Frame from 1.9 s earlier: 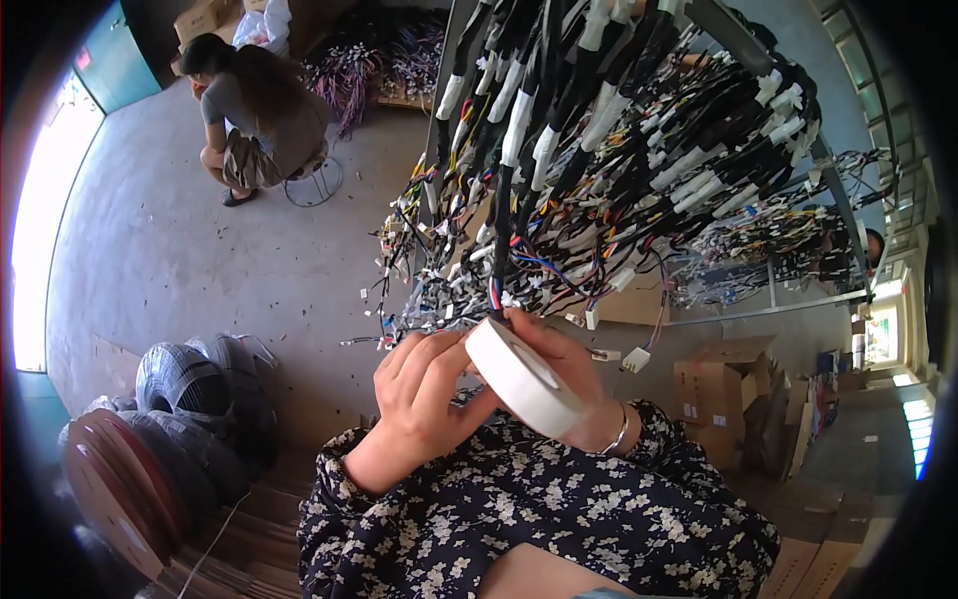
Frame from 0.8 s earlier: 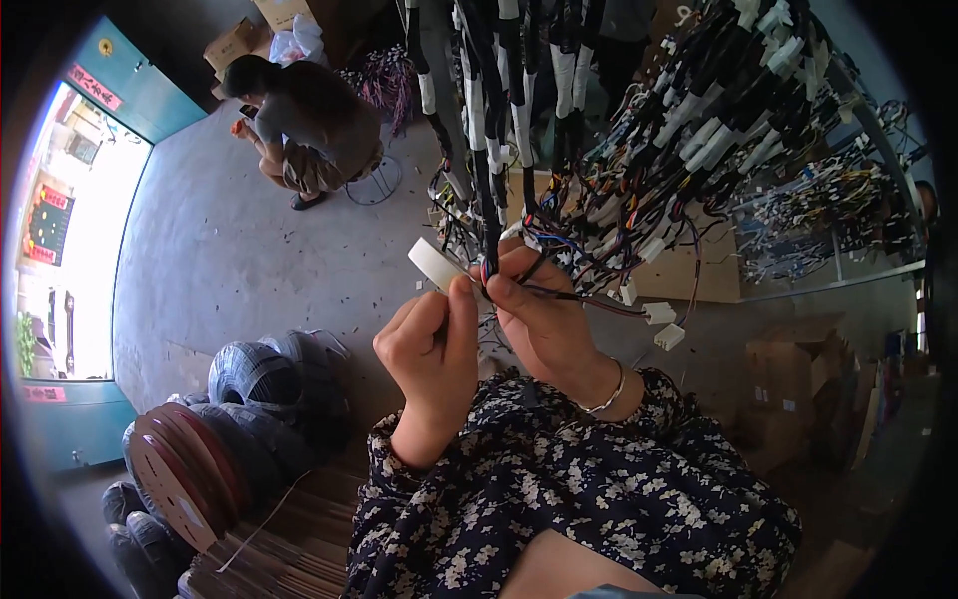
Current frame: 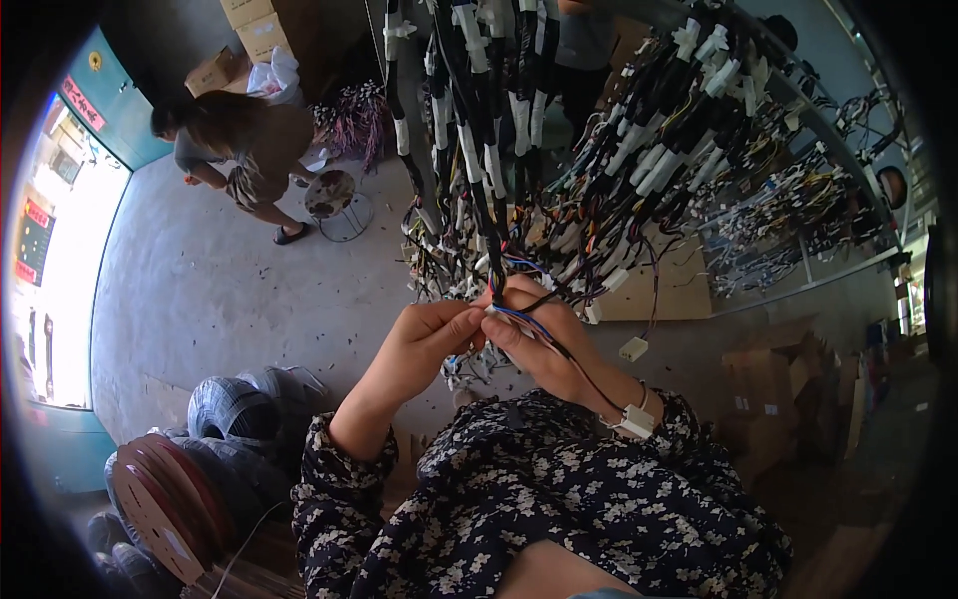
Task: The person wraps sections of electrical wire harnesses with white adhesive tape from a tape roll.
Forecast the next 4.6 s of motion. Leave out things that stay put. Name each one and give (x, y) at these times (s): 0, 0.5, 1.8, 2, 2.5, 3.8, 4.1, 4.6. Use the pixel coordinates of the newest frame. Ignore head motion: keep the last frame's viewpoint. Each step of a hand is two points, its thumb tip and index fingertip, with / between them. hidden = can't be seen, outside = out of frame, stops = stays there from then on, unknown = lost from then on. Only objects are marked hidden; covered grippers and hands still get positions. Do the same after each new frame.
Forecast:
white tape roll: hidden hidden (510, 315) (509, 328) (491, 389) (503, 519) (474, 455) (434, 356)
black wire harness with white connectors: (497, 288) (530, 272) hidden hidden hidden hidden hidden hidden
black wire harness with white connectors: hidden hidden (494, 221) (476, 247) (455, 317) (447, 334) (468, 346) (435, 350)
left hand: (477, 305)/(488, 333) (512, 296)/(502, 320) (480, 249)/(485, 239) (476, 284)/(470, 271) (434, 364)/(432, 348) (442, 363)/(427, 356) (461, 389)/(448, 359) (414, 387)/(402, 358)
right hand: (488, 323)/(491, 321) (517, 311)/(517, 297) (508, 274)/(478, 226) (511, 293)/(476, 259) (510, 399)/(467, 388) (549, 518)/(465, 511) (405, 423)/(399, 353) (425, 410)/(408, 312)

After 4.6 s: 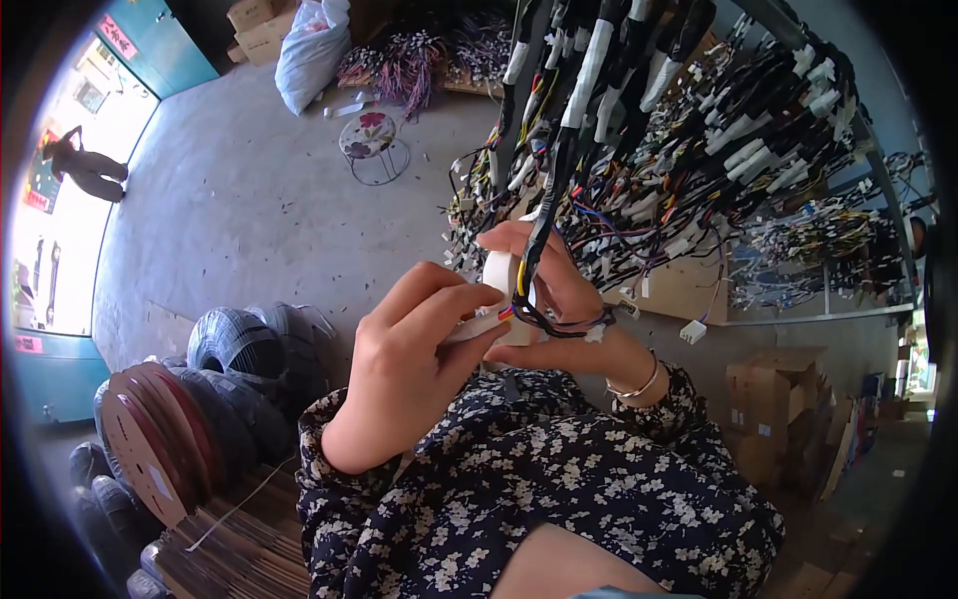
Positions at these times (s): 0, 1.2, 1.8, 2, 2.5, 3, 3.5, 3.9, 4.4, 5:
white tape roll: (510, 297) (525, 293) (527, 307) (530, 302) (535, 300) (534, 342) (537, 330) stops
black wire harness with white connectors: (522, 288) (539, 285) (542, 292) (547, 288) (556, 294) (533, 292) (525, 286) (514, 273) (529, 274) (508, 266)
left hand: (489, 327)/(486, 291) (509, 333)/(491, 283) (508, 337)/(507, 299) (512, 340)/(511, 294) (522, 342)/(521, 291) (500, 331)/(509, 308) (500, 318)/(507, 295) (497, 312)/(502, 287) (499, 306)/(505, 286) (496, 299)/(500, 284)
right hand: (489, 356)/(490, 245) (514, 368)/(490, 227) (519, 381)/(491, 249) (520, 382)/(495, 240) (518, 381)/(507, 229) (520, 417)/(497, 265) (536, 468)/(542, 435) (551, 350)/(572, 321) (602, 281)/(614, 263) (546, 356)/(565, 302)

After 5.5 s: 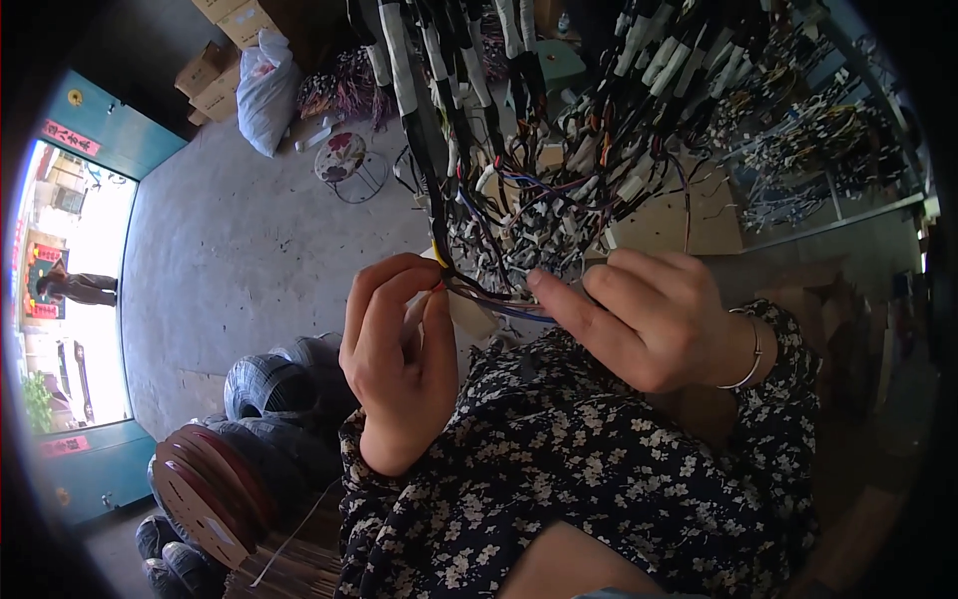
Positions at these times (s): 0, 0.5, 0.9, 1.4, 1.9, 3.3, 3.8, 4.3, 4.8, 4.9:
white tape roll: (470, 311) (483, 320) (502, 333) (495, 340) (512, 323) (534, 338) (546, 338) (548, 354) (520, 317) (524, 318)
black wire harness with white connectors: (443, 259) (477, 268) (474, 274) (464, 277) (482, 270) (506, 265) (511, 254) (505, 252) (484, 220) (480, 217)
left hand: (431, 292)/(427, 272) (450, 297)/(453, 280) (452, 311)/(463, 286) (440, 314)/(445, 292) (459, 311)/(459, 290) (477, 315)/(464, 282) (488, 308)/(476, 277) (483, 315)/(478, 278) (519, 338)/(424, 221) (520, 335)/(455, 220)
right hand: (580, 304)/(556, 285) (587, 242)/(602, 305) (546, 217)/(564, 192) (517, 399)/(526, 222) (491, 356)/(485, 264) (513, 310)/(482, 267) (543, 267)/(505, 243) (534, 276)/(504, 224) (515, 252)/(489, 222) (515, 252)/(487, 228)

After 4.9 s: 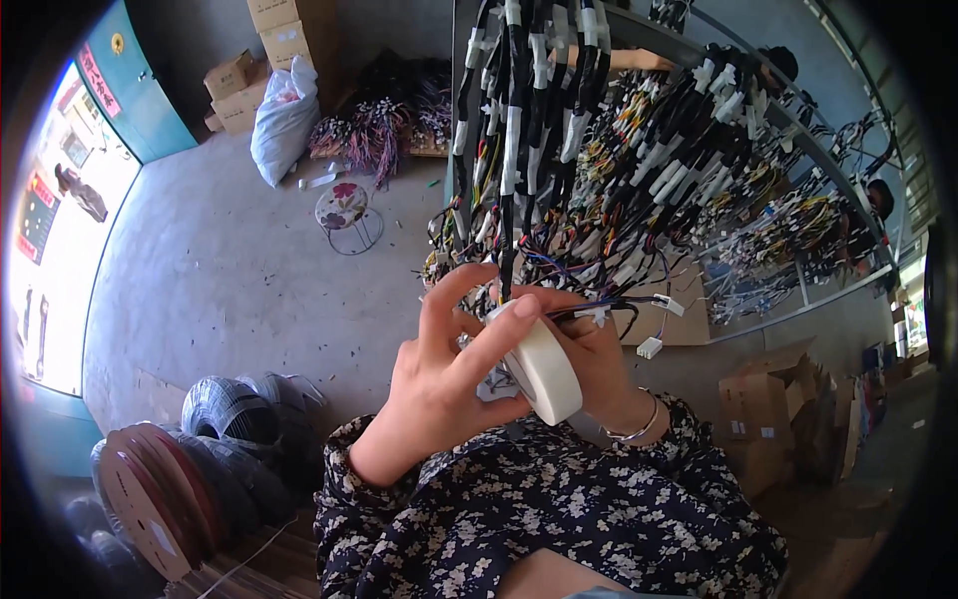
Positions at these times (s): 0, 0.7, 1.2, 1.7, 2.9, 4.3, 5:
white tape roll: (536, 362) (398, 318) (498, 349) (508, 347) (521, 362) (503, 396) (437, 293)
black wire harness with white connectors: (506, 282) (484, 318) (504, 307) (467, 300) (482, 298) (502, 303) (492, 299)
left hand: (524, 381)/(504, 278) (463, 332)/(341, 279) (494, 297)/(469, 288) (462, 330)/(466, 332) (472, 334)/(474, 331) (504, 378)/(497, 341) (483, 317)/(480, 324)
right hand: (532, 312)/(508, 292) (508, 331)/(479, 313) (515, 336)/(509, 298) (488, 346)/(488, 310) (496, 332)/(498, 323) (529, 319)/(517, 315) (503, 335)/(498, 245)

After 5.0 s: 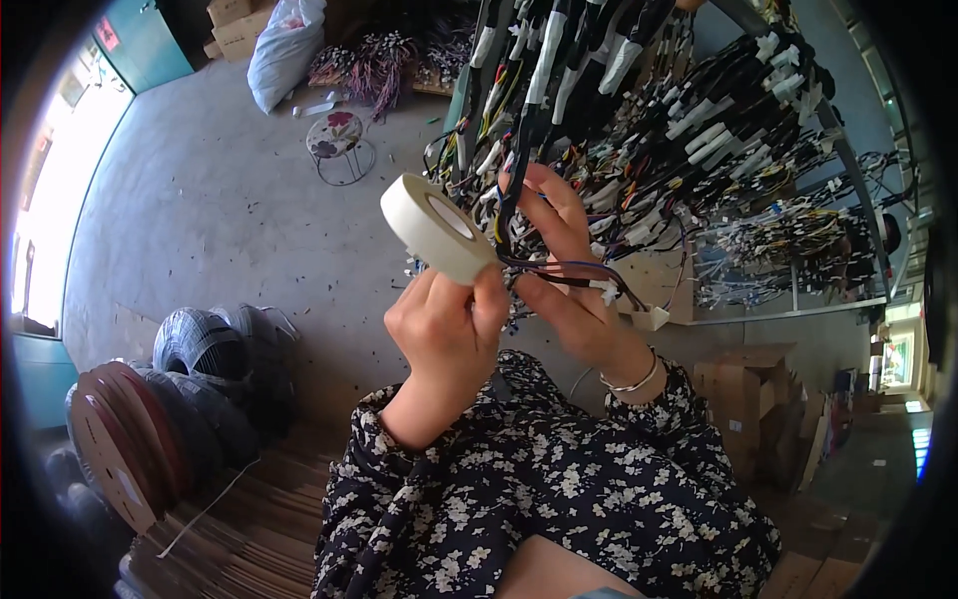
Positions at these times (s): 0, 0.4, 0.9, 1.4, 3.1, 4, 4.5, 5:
white tape roll: (439, 229) (528, 254) (558, 284) (585, 288) (550, 332) (549, 314) (552, 297) (555, 292)
black wire harness with white connectors: (504, 243) (527, 244) (561, 238) (570, 223) (537, 198) (504, 199) (507, 190) (509, 188)
black wire harness with white connectors: hidden hidden hidden hidden hidden (545, 183) (489, 179) (488, 185)
left hand: (491, 262)/(484, 270) (489, 241)/(506, 295) (529, 283)/(522, 291) (548, 264)/(540, 252) (503, 225)/(502, 209) (482, 195)/(478, 169) (470, 214)/(459, 207) (460, 222)/(453, 209)
right hand: (514, 286)/(518, 183) (500, 291)/(490, 212) (527, 301)/(517, 249) (563, 276)/(560, 264) (584, 357)/(520, 281) (546, 316)/(540, 237) (551, 290)/(546, 229) (556, 283)/(547, 228)

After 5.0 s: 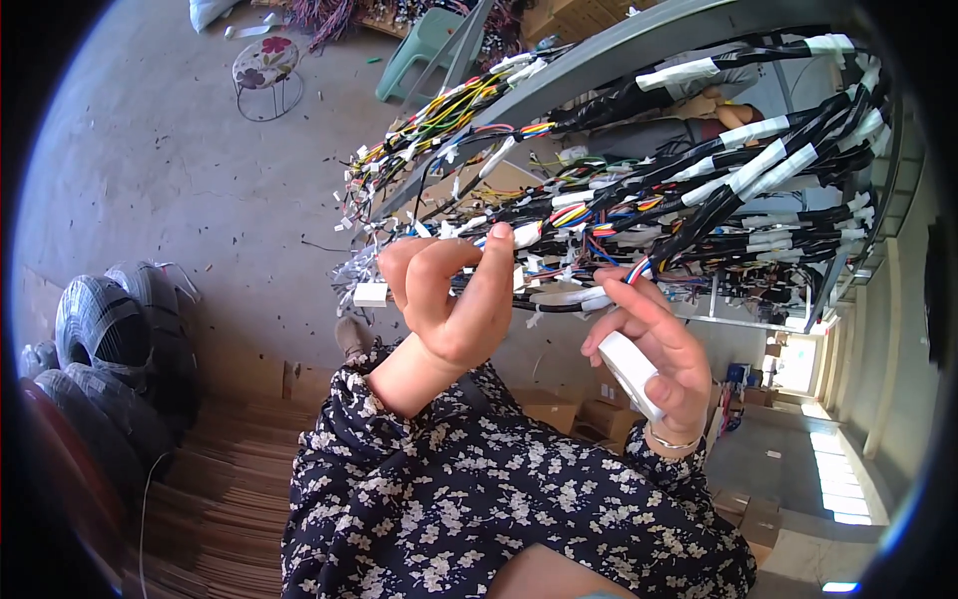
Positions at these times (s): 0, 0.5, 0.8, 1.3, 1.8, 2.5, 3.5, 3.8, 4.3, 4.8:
white tape roll: (633, 376) (615, 433) (583, 408) (603, 427) (563, 437) hidden (519, 317) (444, 313) (467, 223) (527, 250)
black wire harness with white connectors: (647, 267) (626, 253) (626, 253) (626, 253) (626, 253) (626, 253) (626, 253) hidden hidden hidden
black wire harness with white connectors: (569, 217) (570, 238) (577, 277) (575, 273) (595, 298) (636, 314) (609, 309) (607, 274) (582, 184) (584, 210)
left hand: (494, 242)/(503, 233) (505, 276)/(503, 248) (494, 322)/(503, 293) (493, 309)/(496, 265) (496, 351)/(509, 283) (541, 338)/(539, 322) (494, 341)/(507, 299) (470, 285)/(467, 291) (468, 170)/(465, 187) (501, 217)/(502, 209)
right hand: (659, 384)/(606, 277) (623, 479)/(606, 376) (589, 427)/(520, 344) (629, 419)/(546, 362) (535, 473)/(528, 380) (417, 443)/(394, 354) (486, 381)/(513, 232) (437, 356)/(466, 243) (442, 255)/(467, 190) (513, 271)/(536, 208)

